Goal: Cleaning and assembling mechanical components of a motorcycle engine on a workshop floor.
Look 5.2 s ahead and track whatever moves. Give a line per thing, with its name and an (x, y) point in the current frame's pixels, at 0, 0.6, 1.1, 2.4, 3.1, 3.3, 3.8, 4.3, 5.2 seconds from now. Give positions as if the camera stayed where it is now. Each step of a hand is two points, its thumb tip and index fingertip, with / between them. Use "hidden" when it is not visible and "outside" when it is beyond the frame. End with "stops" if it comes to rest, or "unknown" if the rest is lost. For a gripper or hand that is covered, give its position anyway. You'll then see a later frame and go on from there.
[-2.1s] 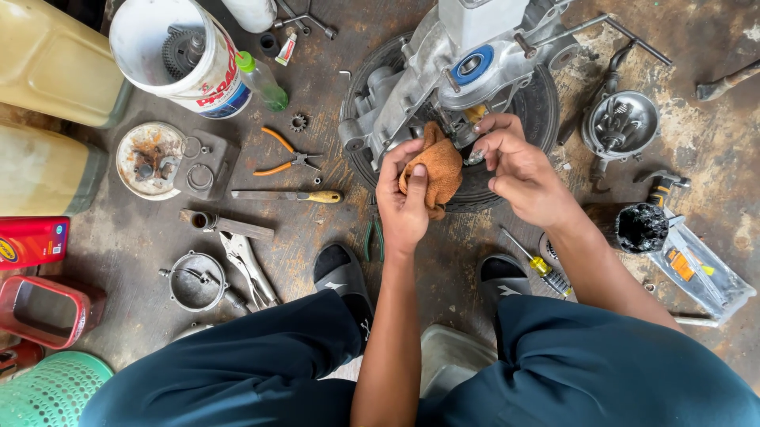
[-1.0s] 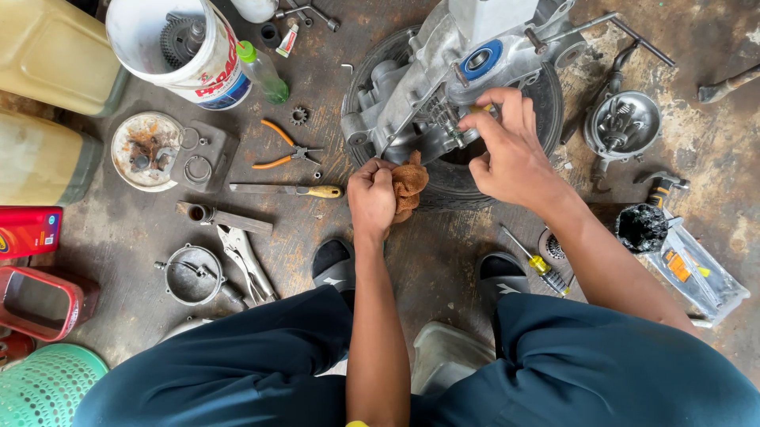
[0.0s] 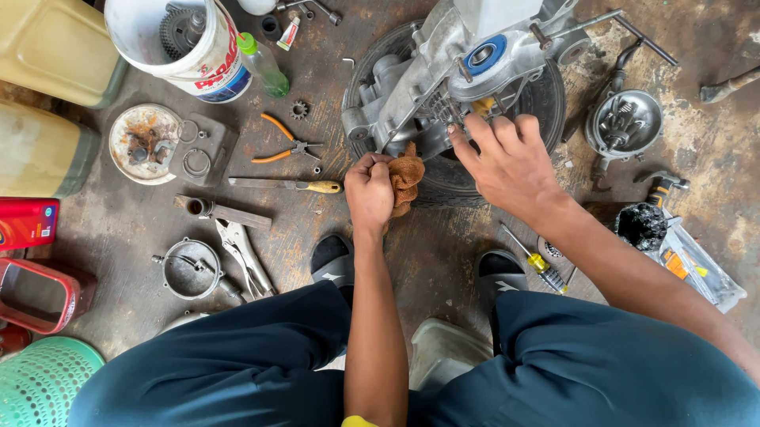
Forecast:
left hand: (380, 172)/(398, 167) (381, 169)/(397, 163) (388, 170)/(406, 164) (395, 173)/(411, 165) (397, 174)/(413, 167) (395, 174)/(411, 166) stops
right hand: (485, 141)/(452, 122) (492, 163)/(461, 147) (475, 184)/(454, 145) (480, 183)/(473, 131) (477, 160)/(464, 122) (473, 149)/(465, 125) (476, 162)/(472, 148) (466, 171)/(459, 145) (486, 183)/(466, 154)

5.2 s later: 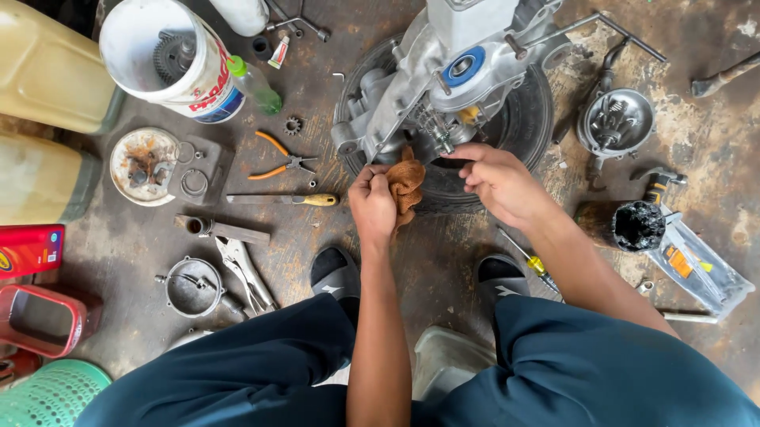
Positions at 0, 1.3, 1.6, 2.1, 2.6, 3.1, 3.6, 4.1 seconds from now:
right hand: (471, 183)/(451, 155) (468, 185)/(447, 148) (472, 180)/(451, 146) (479, 179)/(462, 139) (479, 165)/(446, 131) (478, 154)/(445, 129) (479, 156)/(450, 145) (475, 172)/(447, 138)

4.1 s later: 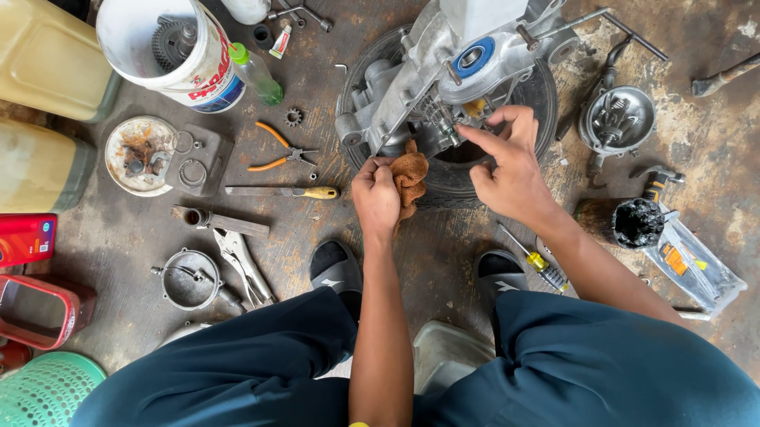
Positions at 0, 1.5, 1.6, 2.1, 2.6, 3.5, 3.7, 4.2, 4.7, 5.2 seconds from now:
left hand: (386, 173)/(403, 165) (381, 173)/(396, 164) (381, 173)/(396, 164) (380, 172)/(398, 164) (382, 173)/(399, 163) (382, 173)/(398, 164) (381, 173)/(396, 164) (372, 171)/(385, 159) stops
right hand: (483, 166)/(456, 131) (472, 184)/(453, 133) (475, 183)/(455, 137) (470, 179)/(439, 141) (481, 168)/(452, 139) (459, 165)/(446, 122) (460, 158)/(446, 127) (441, 192)/(430, 172) (461, 194)/(443, 158) (468, 177)/(441, 142)

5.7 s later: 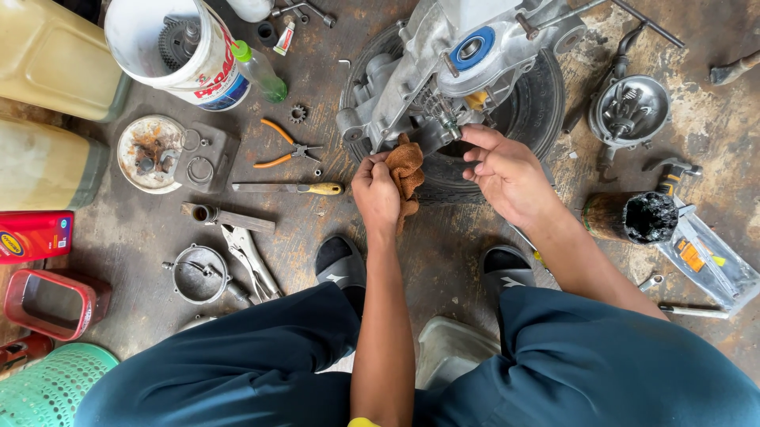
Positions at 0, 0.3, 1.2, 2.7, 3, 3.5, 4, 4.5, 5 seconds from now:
orange cleaning rag: (405, 172) (405, 172) (405, 172) (428, 188) (449, 193) (464, 240) (454, 183) (453, 233) (445, 188)
left hand: (381, 168)/(395, 155) (383, 169)/(396, 155) (382, 168)/(394, 155) (402, 173)/(416, 164) (436, 171)/(450, 176) (465, 207)/(478, 226) (436, 165)/(419, 142) (443, 202)/(444, 203) (432, 163)/(430, 167)
right hand: (483, 175)/(461, 133) (471, 180)/(460, 126) (468, 155)/(452, 130) outside (643, 202)/(667, 160) (627, 195)/(652, 157) (558, 201)/(566, 158) (572, 193)/(583, 150) (571, 194)/(581, 151)

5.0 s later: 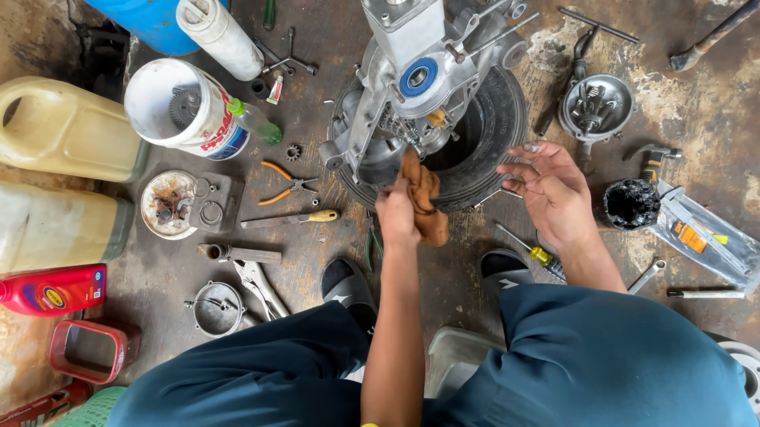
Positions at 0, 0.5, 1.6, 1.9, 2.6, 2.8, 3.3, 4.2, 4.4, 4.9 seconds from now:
orange cleaning rag: (422, 198) (456, 211) (442, 212) (441, 205) (480, 198) (493, 198) (501, 199) (496, 197) stops
left hand: (405, 177)/(408, 181) (459, 190)/(457, 183) (433, 193)/(432, 191) (432, 188)/(430, 186) (470, 182)/(473, 180) (479, 179)/(482, 178) (491, 182)/(491, 182) (484, 181)/(487, 179) (475, 182)/(479, 178) (478, 180)/(480, 177)
right hand: (532, 188)/(533, 148) (518, 194)/(507, 155) (541, 176)/(535, 163) (552, 152)/(539, 156) (537, 228)/(557, 204) (555, 258)/(588, 229) (569, 249)/(607, 216) (542, 232)/(567, 222) (555, 232)/(584, 209) (539, 222)/(590, 196)

